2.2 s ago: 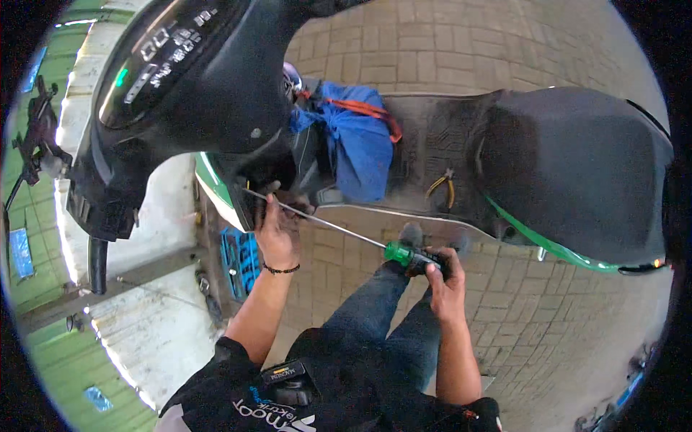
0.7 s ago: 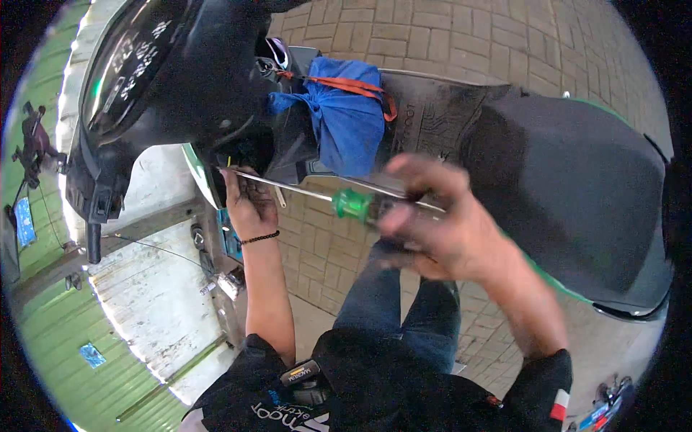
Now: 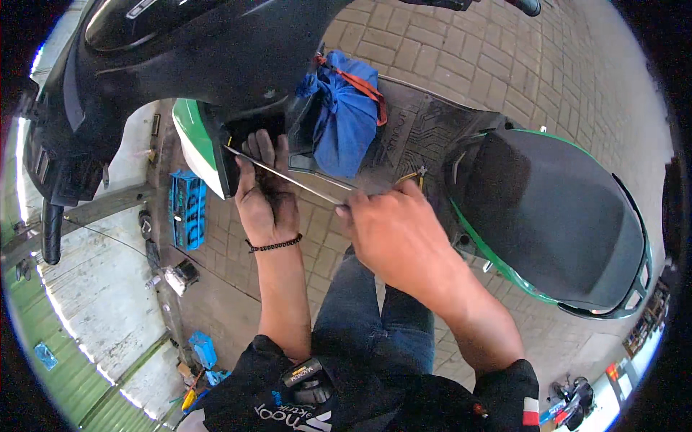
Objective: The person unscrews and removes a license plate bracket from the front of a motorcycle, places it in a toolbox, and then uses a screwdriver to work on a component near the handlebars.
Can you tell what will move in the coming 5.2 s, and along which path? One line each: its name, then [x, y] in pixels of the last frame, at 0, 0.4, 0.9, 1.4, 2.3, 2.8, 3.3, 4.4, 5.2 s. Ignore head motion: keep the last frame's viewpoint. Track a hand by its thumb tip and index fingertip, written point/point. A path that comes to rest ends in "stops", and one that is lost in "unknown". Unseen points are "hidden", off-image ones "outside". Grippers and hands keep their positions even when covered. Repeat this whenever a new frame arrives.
long green-handled screwdriver: [330, 200] [322, 184] [325, 185] [406, 267] [393, 269] [375, 269] [481, 178] [406, 47] [395, 56]
black scooter handlebar with digital display: [135, 32] [135, 32] [135, 32] [135, 32] [135, 32] [135, 32] [201, 26] [152, 89] [149, 88]
left hand: [238, 158]/[248, 141] [235, 159]/[243, 145] [235, 157]/[234, 135] [333, 190]/[340, 195] [373, 194]/[379, 201] [332, 269]/[340, 248] [103, 239]/[75, 222] [293, 318]/[275, 319] [300, 330]/[261, 333]
right hand: [355, 221]/[362, 214] [340, 193]/[339, 183] [351, 207]/[344, 185] [411, 274]/[413, 269] [396, 277]/[402, 275] [385, 313]/[395, 287] [491, 247]/[494, 209] [444, 88]/[424, 52] [441, 95]/[417, 58]

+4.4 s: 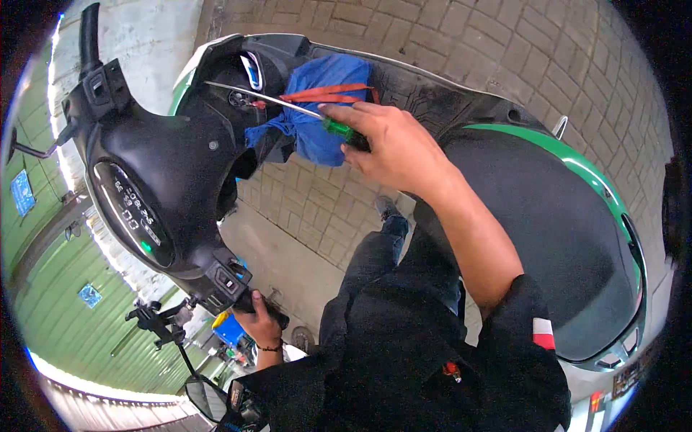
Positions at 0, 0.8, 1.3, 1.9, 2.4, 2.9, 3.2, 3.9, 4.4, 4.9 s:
long green-handled screwdriver: [308, 112] [317, 104] [320, 106] [309, 122] [310, 114] [316, 103] [315, 102] [292, 148] [292, 141] [271, 129]
black scooter handlebar with digital display: [146, 205] [141, 209] [141, 208] [138, 213] [138, 212] [138, 211] [137, 212] [131, 215] [133, 215] [141, 210]
right hand: [352, 149]/[332, 110] [370, 138]/[340, 103] [373, 140]/[341, 103] [359, 158]/[334, 125] [351, 145]/[337, 110] [365, 134]/[339, 104] [366, 128]/[341, 107] [335, 197]/[310, 164] [336, 193]/[314, 161] [315, 185]/[323, 162]

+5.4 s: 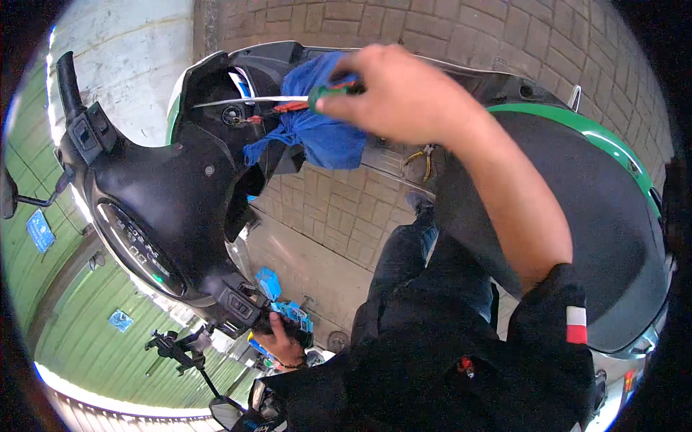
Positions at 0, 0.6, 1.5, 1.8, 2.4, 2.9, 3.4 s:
long green-handled screwdriver: [292, 98] [283, 108] [301, 93] [284, 96] [282, 90] [287, 80] [453, 96]
black scooter handlebar with digital display: [151, 238] [163, 224] [168, 236] stops
left hand: [270, 313]/[268, 311] [272, 315]/[297, 307] [250, 98]/[259, 93] [250, 95]/[260, 91] [223, 89]/[236, 82] [211, 109]/[212, 91] [333, 100]/[345, 89]
right hand: [338, 103]/[346, 82] [357, 68]/[363, 65] [377, 125]/[340, 62] [323, 135]/[320, 85] [286, 99]/[302, 87] [294, 85]/[303, 77] [470, 102]/[470, 93]

